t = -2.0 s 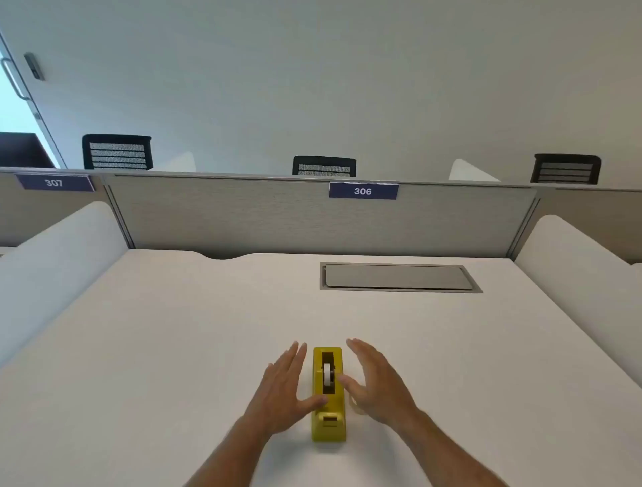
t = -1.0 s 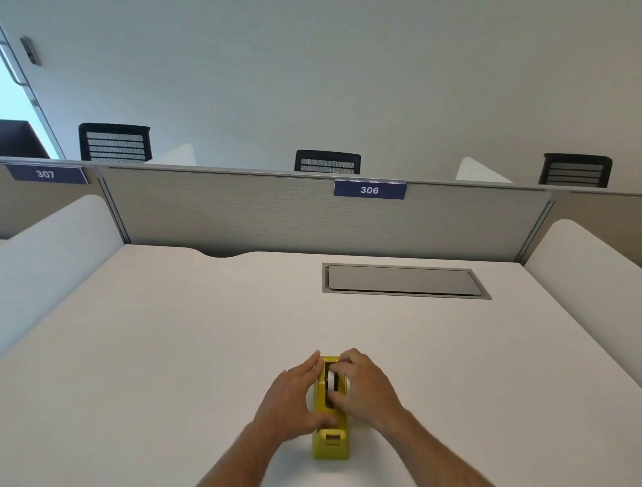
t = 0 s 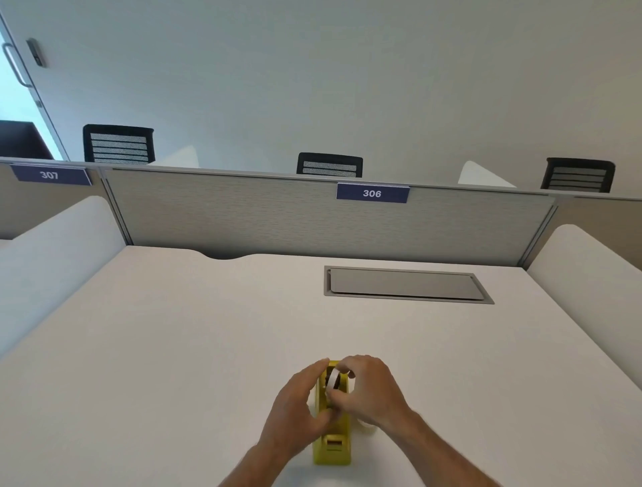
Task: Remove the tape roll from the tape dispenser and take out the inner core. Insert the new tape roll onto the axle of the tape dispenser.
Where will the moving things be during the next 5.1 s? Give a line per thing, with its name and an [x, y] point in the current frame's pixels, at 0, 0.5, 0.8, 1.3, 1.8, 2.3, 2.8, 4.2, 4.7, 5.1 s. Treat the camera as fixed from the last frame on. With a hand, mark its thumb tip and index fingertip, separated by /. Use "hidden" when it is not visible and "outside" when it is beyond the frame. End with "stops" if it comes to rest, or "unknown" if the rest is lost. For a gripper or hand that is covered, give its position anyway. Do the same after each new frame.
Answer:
empty white tape core ring: [333, 379] [329, 387] [334, 386] [336, 380] [336, 367] [344, 355] [372, 383] hidden hidden hidden
black dispenser axle: [337, 381] [330, 385] [334, 385] [339, 386] [344, 386] [344, 378] [335, 382] [336, 385] [338, 390] [341, 395]
full roll of clear tape: [366, 425] [366, 425] [366, 425] [366, 425] [366, 425] [366, 425] [366, 425] [359, 391] [347, 392] [349, 397]
left hand: [341, 410]/[332, 359] [329, 402]/[328, 372] [334, 404]/[332, 371] [336, 397]/[334, 365] [357, 396]/[326, 351] [351, 389]/[333, 354] [339, 393]/[340, 370] [337, 396]/[338, 374] [335, 402]/[344, 379] [337, 402]/[349, 381]
right hand: [329, 388]/[334, 374] [327, 392]/[333, 379] [327, 393]/[347, 383] [338, 391]/[336, 378] [339, 373]/[338, 371] [348, 363]/[349, 362] [377, 381]/[379, 390] [356, 406]/[355, 372] [344, 405]/[342, 378] [347, 397]/[343, 380]

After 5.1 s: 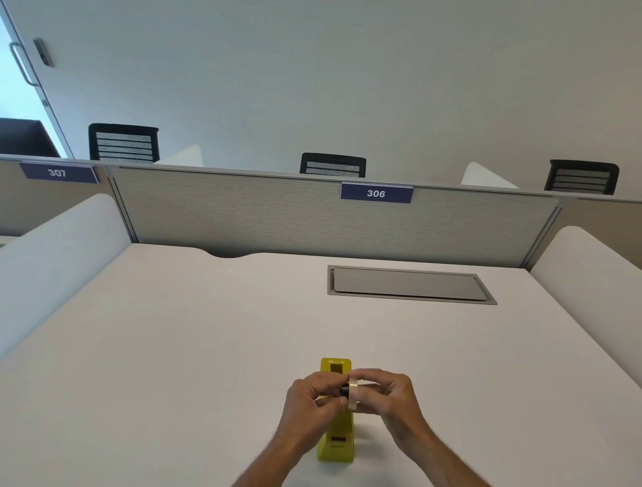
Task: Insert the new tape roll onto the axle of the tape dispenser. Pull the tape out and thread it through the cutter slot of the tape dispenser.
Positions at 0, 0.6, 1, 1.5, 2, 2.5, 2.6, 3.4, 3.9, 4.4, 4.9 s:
black dispenser axle: [345, 392] [338, 387] [335, 379] [334, 382] [333, 381] [334, 381] [333, 381] [334, 386] stops
full roll of clear tape: [353, 394] [345, 387] [341, 376] [339, 380] [338, 379] [338, 378] [338, 378] [338, 384] stops
left hand: [341, 399]/[353, 378] [336, 396]/[344, 375] [333, 388]/[337, 367] [331, 390]/[329, 363] [331, 389]/[328, 360] [333, 384]/[333, 358] [333, 385]/[335, 361] [341, 410]/[335, 356] [341, 414]/[337, 358] [342, 403]/[341, 364] [347, 397]/[342, 364]
right hand: [351, 394]/[347, 377] [340, 399]/[341, 373] [338, 386]/[338, 374] [335, 389]/[337, 380] [336, 390]/[337, 382] [336, 390]/[336, 382] [335, 391]/[336, 384] [334, 397]/[329, 366] [336, 401]/[328, 371] [339, 390]/[331, 386] [335, 388]/[332, 387]

